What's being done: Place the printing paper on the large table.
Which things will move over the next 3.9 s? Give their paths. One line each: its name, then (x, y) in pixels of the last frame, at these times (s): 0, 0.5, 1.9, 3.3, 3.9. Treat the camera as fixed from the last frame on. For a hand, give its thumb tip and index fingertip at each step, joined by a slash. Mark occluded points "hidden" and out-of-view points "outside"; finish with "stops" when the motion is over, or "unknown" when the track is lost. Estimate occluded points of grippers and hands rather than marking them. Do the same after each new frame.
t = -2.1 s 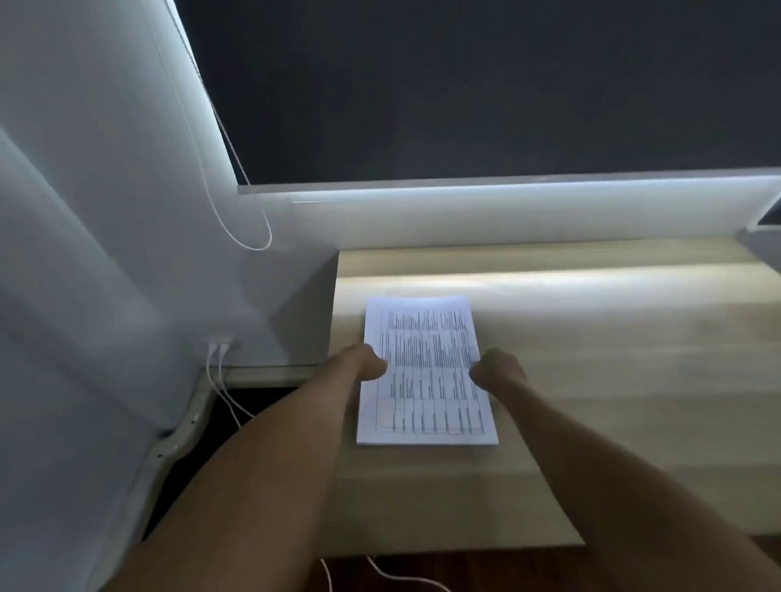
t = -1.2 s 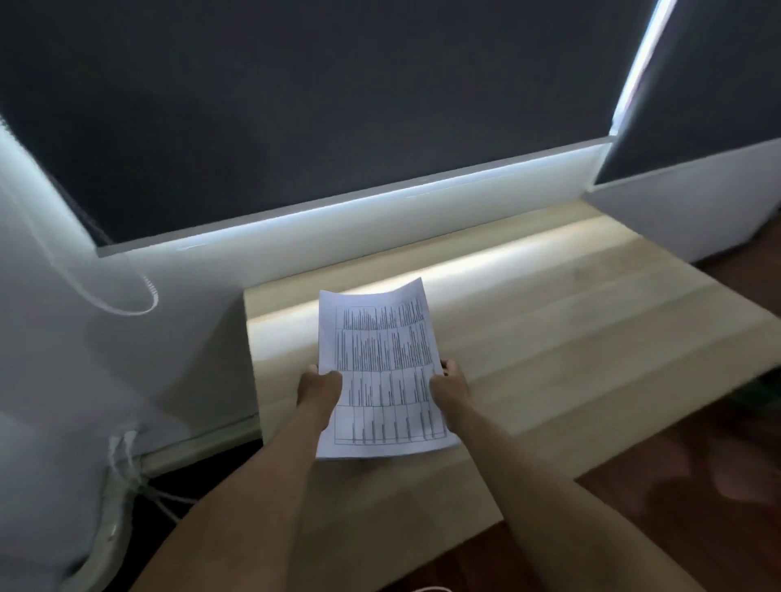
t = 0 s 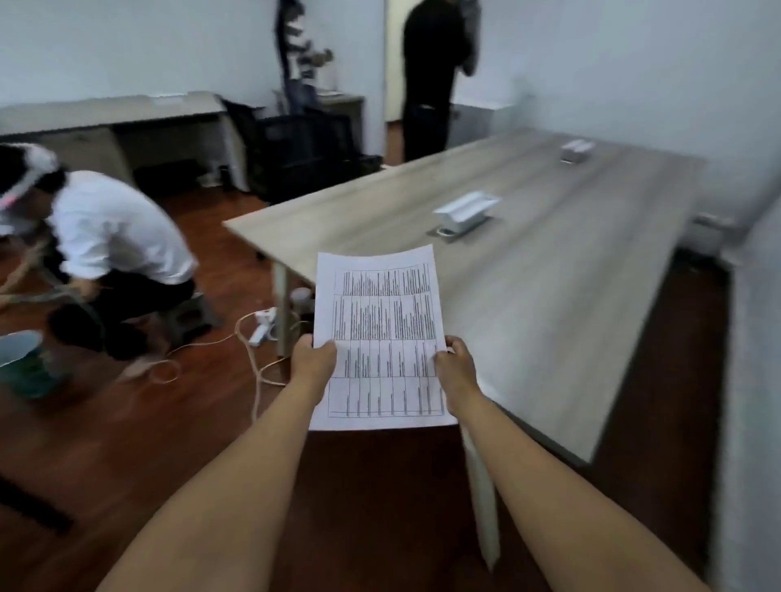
stack of printed paper: (382, 339) (642, 369) (661, 273) (552, 223) (544, 229)
left hand: (330, 342)/(331, 332) (582, 347)/(585, 348) (619, 269)/(618, 269) (541, 227)/(531, 236) (531, 223)/(524, 232)
right hand: (441, 362)/(430, 341) (710, 425)/(703, 404) (706, 295)/(701, 284) (575, 227)/(566, 221) (553, 223)/(553, 223)

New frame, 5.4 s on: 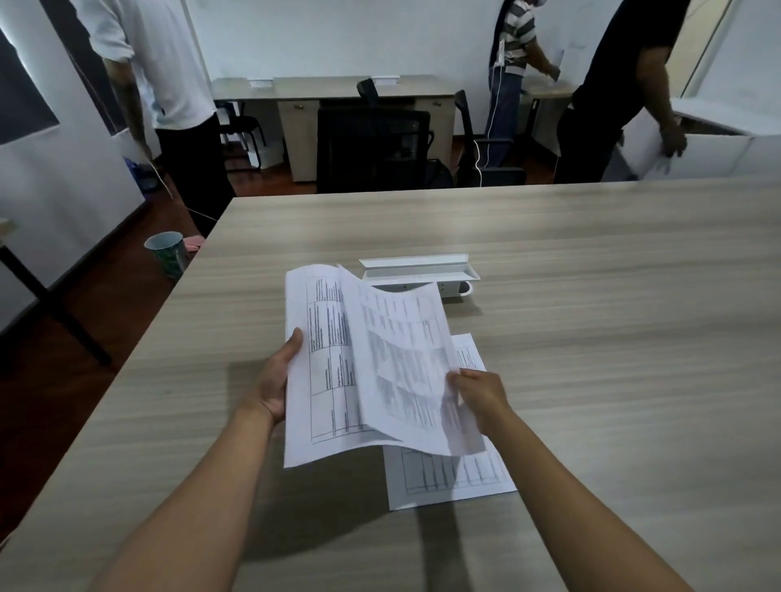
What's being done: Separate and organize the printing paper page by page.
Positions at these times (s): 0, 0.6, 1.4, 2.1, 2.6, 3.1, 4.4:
stack of printed paper: (336, 364) (357, 362) (334, 359) (360, 362) (342, 350) (367, 358) (336, 356)
right hand: (449, 377)/(444, 383) (412, 359)/(411, 381) (492, 404)/(500, 401) (433, 370)/(429, 382) (475, 396)/(498, 388) (421, 363)/(421, 367) (459, 396)/(453, 399)

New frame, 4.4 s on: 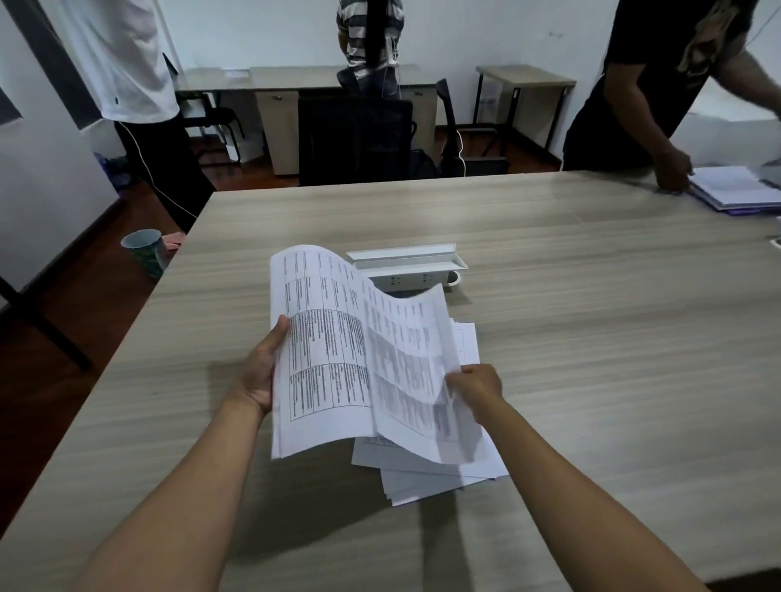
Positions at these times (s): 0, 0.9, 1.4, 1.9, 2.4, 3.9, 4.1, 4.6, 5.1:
stack of printed paper: (327, 349) (350, 353) (336, 346) (358, 348) (327, 350) (348, 349) (353, 348) (328, 351) (347, 349)
right hand: (452, 384)/(446, 387) (417, 359)/(415, 368) (473, 393)/(497, 384) (408, 355)/(407, 365) (484, 388)/(477, 401) (426, 348)/(421, 370) (398, 353)/(406, 364) (469, 391)/(465, 400) (398, 346)/(401, 355)

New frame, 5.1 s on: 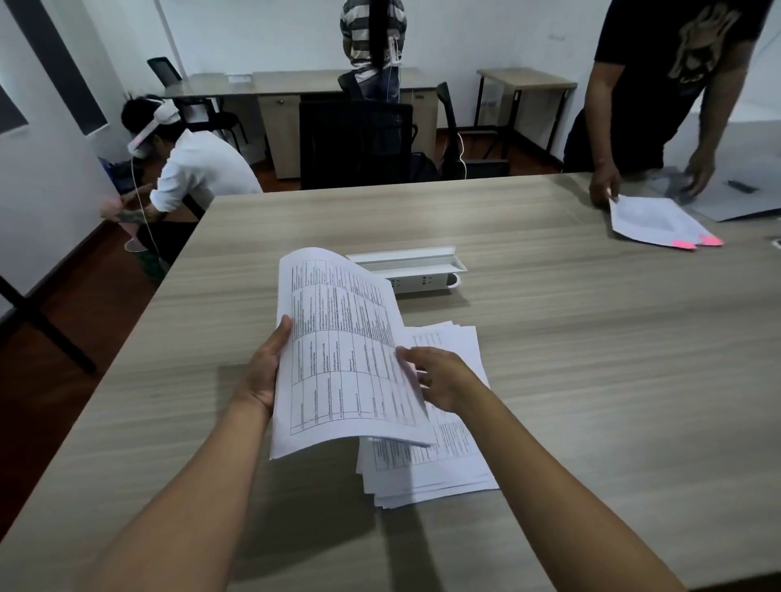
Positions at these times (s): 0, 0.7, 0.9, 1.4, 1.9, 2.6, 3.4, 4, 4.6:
stack of printed paper: (345, 352) (324, 350) (336, 348) (343, 350) (331, 352) (321, 355) (348, 353) (327, 356) (345, 354)
left hand: (293, 318)/(328, 321) (277, 319)/(311, 320) (289, 317)/(323, 320) (294, 316)/(327, 318) (282, 321)/(317, 323) (285, 324)/(318, 327) (291, 322)/(325, 324) (281, 323)/(314, 324) (288, 320)/(323, 324)
right hand: (396, 349)/(399, 358) (478, 389)/(478, 388) (434, 358)/(439, 366) (418, 354)/(414, 366) (452, 375)/(476, 366) (457, 377)/(454, 391) (408, 349)/(413, 359) (467, 383)/(488, 381) (413, 356)/(412, 366)

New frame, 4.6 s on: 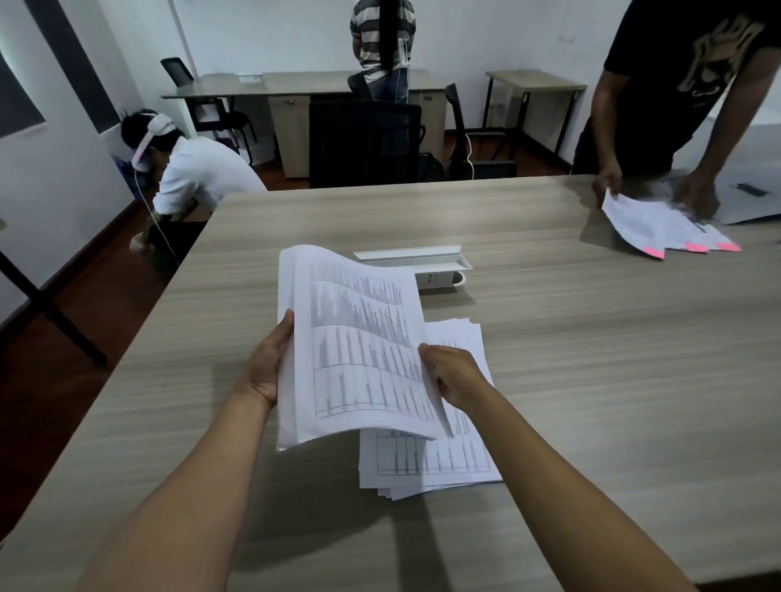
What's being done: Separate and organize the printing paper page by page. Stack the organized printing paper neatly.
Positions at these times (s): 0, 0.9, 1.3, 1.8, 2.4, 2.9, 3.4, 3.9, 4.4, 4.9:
stack of printed paper: (351, 345) (342, 345) (317, 349) (310, 357) (229, 450) (229, 474) (223, 456) stops
pile of printed sheets: (430, 404) (430, 404) (430, 404) (430, 404) (430, 404) (430, 404) (430, 404) (421, 408) (410, 357) (414, 301)
left hand: (297, 311)/(331, 317) (290, 314)/(321, 322) (281, 317)/(314, 322) (258, 327)/(294, 334) (174, 453)/(182, 458) (168, 470)/(155, 482) (331, 388)/(329, 399) (384, 385)/(358, 390) (367, 353)/(365, 348) (374, 308)/(359, 299)
right hand: (418, 349)/(417, 359) (396, 342)/(400, 351) (450, 366)/(453, 382) (398, 339)/(389, 345) (282, 402)/(273, 411) (283, 418)/(276, 423) (452, 379)/(448, 385) (474, 413)/(473, 422) (463, 385)/(452, 364) (467, 326)/(469, 308)

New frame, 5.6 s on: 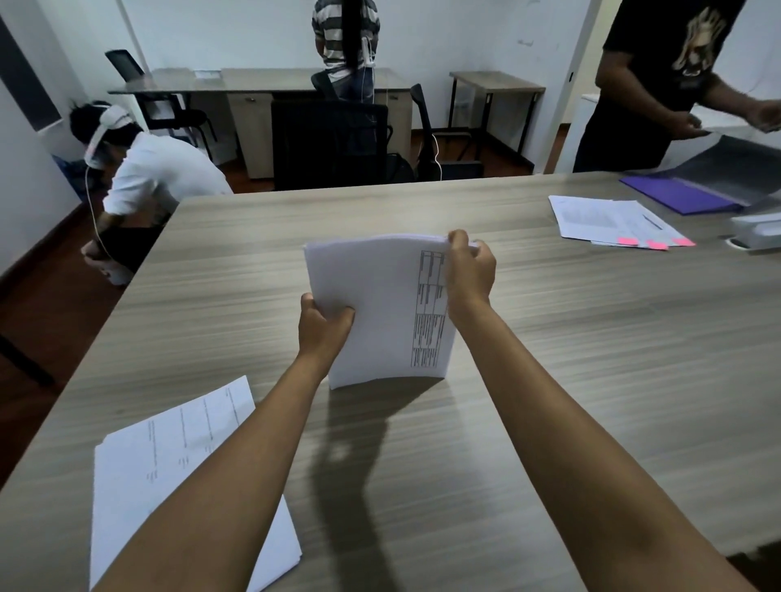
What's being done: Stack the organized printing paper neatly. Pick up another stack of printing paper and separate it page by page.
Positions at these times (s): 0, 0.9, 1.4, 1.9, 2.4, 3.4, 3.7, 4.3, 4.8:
stack of printed paper: (187, 486) (187, 486) (187, 486) (187, 486) (187, 486) (214, 475) (341, 407) outside outside
pile of printed sheets: (388, 309) (385, 312) (389, 355) (392, 357) (406, 353) (406, 353) (406, 353) (406, 353) hidden
left hand: (347, 312)/(332, 303) (332, 344)/(337, 344) (342, 379)/(347, 376) (345, 379)/(346, 372) (284, 387)/(279, 391) (137, 471)/(153, 466) (289, 378)/(296, 383) (718, 439)/(714, 443) outside
right hand: (453, 228)/(453, 246) (444, 352)/(436, 353) (451, 372)/(441, 370) (450, 368)/(443, 368) (372, 366)/(374, 358) (272, 418)/(266, 414) (405, 386)/(403, 376) outside outside

